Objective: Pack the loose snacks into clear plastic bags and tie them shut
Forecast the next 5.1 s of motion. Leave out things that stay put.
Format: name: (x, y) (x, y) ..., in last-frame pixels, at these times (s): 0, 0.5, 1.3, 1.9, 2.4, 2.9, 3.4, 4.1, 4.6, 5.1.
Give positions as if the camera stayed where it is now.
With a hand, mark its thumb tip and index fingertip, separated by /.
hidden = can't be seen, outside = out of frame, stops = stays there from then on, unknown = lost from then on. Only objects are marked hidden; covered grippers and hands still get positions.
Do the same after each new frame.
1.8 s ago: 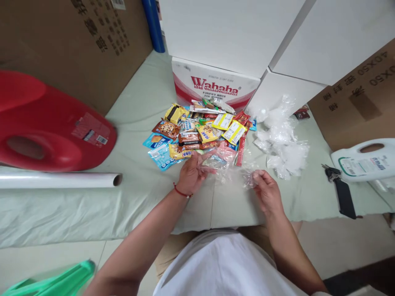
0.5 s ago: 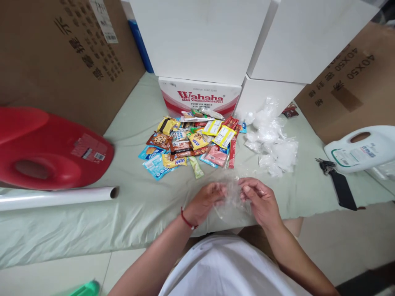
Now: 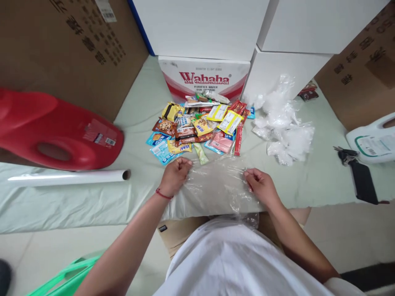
clear plastic bag: (219, 185) (230, 184) (233, 184) (233, 187) (231, 187) (232, 187) (235, 176) (242, 181) (242, 181) (238, 183)
pink snack packet: (222, 143) (222, 143) (215, 141) (226, 173) (228, 182) (230, 180) stops
left hand: (195, 161)/(190, 165) (224, 180)/(224, 170) (222, 197)/(215, 169) (218, 192)/(212, 163) (212, 194)/(209, 163) (212, 198)/(209, 164) (212, 197)/(209, 164) (211, 192)/(220, 192) (237, 201)/(244, 189) (209, 178)/(211, 171)
right hand: (244, 172)/(246, 179) (244, 168)/(245, 175) (218, 150)/(219, 137) (230, 179)/(222, 167) (232, 188)/(224, 176) (218, 130)/(216, 127) (211, 214)/(202, 209) (206, 228)/(200, 225) (209, 225)/(192, 219) (206, 239)/(201, 236)

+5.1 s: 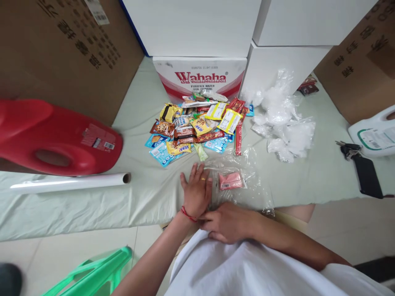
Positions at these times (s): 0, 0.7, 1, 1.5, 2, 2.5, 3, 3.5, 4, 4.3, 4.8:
clear plastic bag: (239, 183) (231, 184) (232, 186) (232, 188) (226, 185) stops
pink snack packet: (230, 180) (224, 180) (222, 187) (219, 182) stops
white chocolate snack bar: (216, 96) (216, 96) (216, 96) (216, 96) (216, 96) (216, 96) (216, 96) (216, 96) (216, 96) (214, 96) (225, 87)
yellow cookie packet: (202, 125) (202, 125) (202, 125) (202, 125) (202, 125) (204, 124) (205, 124) (192, 129) stops
yellow packet with white label: (230, 121) (230, 121) (230, 121) (230, 121) (230, 121) (230, 121) (230, 121) (229, 127) (229, 131) (231, 135) (231, 135)
yellow packet with white label: (215, 111) (215, 111) (215, 111) (215, 111) (215, 111) (215, 111) (215, 111) (215, 111) (213, 114) (213, 124) (213, 124)
left hand: (209, 178)/(212, 172) (212, 184)/(208, 164) (211, 189)/(208, 167) (210, 185)/(207, 165) (206, 184)/(200, 165) stops
right hand: (209, 240)/(204, 237) (227, 186)/(221, 174) (221, 179)/(216, 168) (220, 146)/(218, 148) (216, 139)/(213, 138) (198, 125)/(196, 120) (219, 124)/(215, 126) (222, 124)/(218, 121) (216, 114)/(219, 105) (219, 109)/(220, 108) (226, 95)/(227, 90)

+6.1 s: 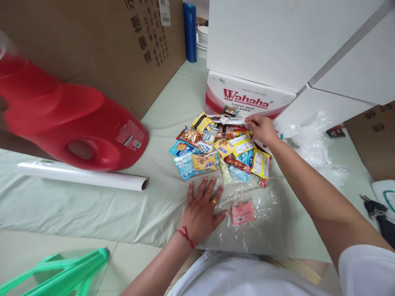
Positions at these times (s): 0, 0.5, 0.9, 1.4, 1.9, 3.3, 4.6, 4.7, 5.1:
clear plastic bag: (246, 215) (244, 218) (244, 218) (244, 218) (247, 221) (245, 214) (248, 203) stops
yellow cookie packet: (204, 162) (201, 158) (201, 161) (244, 147) (256, 214) (242, 206) (248, 207) stops
left hand: (227, 212)/(223, 187) (227, 211)/(223, 187) (227, 211)/(223, 188) (226, 212)/(222, 187) (222, 206)/(221, 185) (222, 203)/(222, 185) (220, 197)/(211, 203) (220, 191)/(210, 197) (222, 208)/(229, 203)
right hand: (247, 124)/(242, 123) (207, 165)/(203, 156) (206, 168)/(201, 155) (238, 158)/(242, 143) (254, 225)/(248, 202) (235, 217)/(239, 195) (280, 206)/(276, 210) (275, 203)/(275, 209) (271, 183)/(265, 179)

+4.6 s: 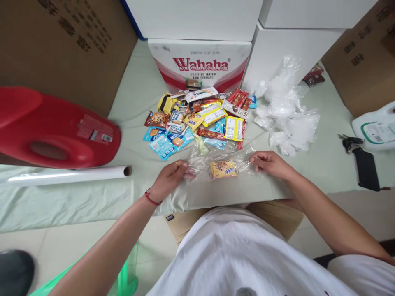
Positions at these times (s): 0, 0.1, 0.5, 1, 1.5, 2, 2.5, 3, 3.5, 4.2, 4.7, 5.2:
clear plastic bag: (221, 164) (221, 165) (222, 165) (223, 165) (218, 167) (219, 170) (219, 168) (236, 168) (233, 169) (227, 164) (227, 166) (234, 156)
left hand: (192, 165)/(189, 172) (193, 160)/(188, 168) (188, 170)/(191, 164) (218, 176)/(227, 168) (214, 179)/(220, 180) (188, 153)/(188, 146) (209, 169)/(201, 174) (223, 175)/(224, 161) (224, 176)/(223, 162) (202, 180)/(208, 176) (228, 181)/(233, 162) (234, 160)/(237, 158)
right hand: (249, 160)/(251, 166) (249, 160)/(253, 166) (240, 142)/(237, 141) (217, 140)/(217, 142) (221, 178)/(215, 178) (222, 191)/(224, 192) (224, 186)/(223, 189) (249, 145)/(248, 147) (248, 173)/(251, 175) (209, 175)/(212, 162) (216, 207)/(212, 200) (256, 176)/(247, 169)

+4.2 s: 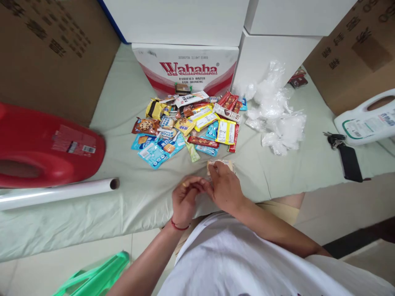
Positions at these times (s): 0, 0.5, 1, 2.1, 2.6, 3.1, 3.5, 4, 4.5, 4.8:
clear plastic bag: (222, 168) (222, 170) (228, 160) hidden (309, 77) stops
yellow cookie packet: (221, 167) (222, 169) hidden hidden (310, 77) stops
clear plastic bag: hidden hidden hidden hidden hidden hidden hidden (235, 137) (219, 146) (212, 145)
left hand: (198, 187)/(203, 182) (224, 186)/(228, 165) (229, 164)/(232, 161) unknown
right hand: (205, 181)/(206, 166) (214, 214)/(209, 206) (252, 179)/(242, 171) unknown

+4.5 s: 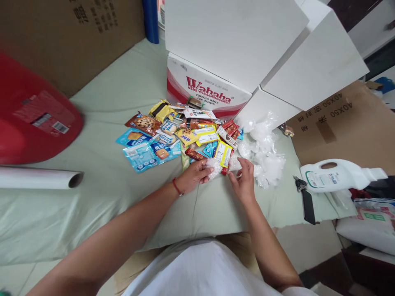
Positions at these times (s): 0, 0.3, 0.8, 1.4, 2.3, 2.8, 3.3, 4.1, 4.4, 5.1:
clear plastic bag: (216, 167) (212, 164) (216, 170) (223, 176) (221, 176) (227, 180) (226, 182) (223, 189) (209, 187) (215, 190)
left hand: (217, 169)/(212, 170) (213, 173)/(212, 167) (218, 173)/(211, 176) (210, 169)/(206, 173) (218, 171)/(212, 176) (223, 173)/(215, 167) (220, 181)/(214, 182) (208, 173)/(205, 180) (200, 170)/(193, 178) (189, 173)/(179, 179)
right hand: (227, 172)/(232, 162) (244, 148)/(241, 145) (217, 179)/(218, 174) (240, 172)/(240, 175) (229, 170)/(226, 175) (241, 169)/(238, 176) (250, 178)/(236, 177) (243, 185)/(241, 189) (250, 188)/(243, 192) (242, 186)/(239, 190)

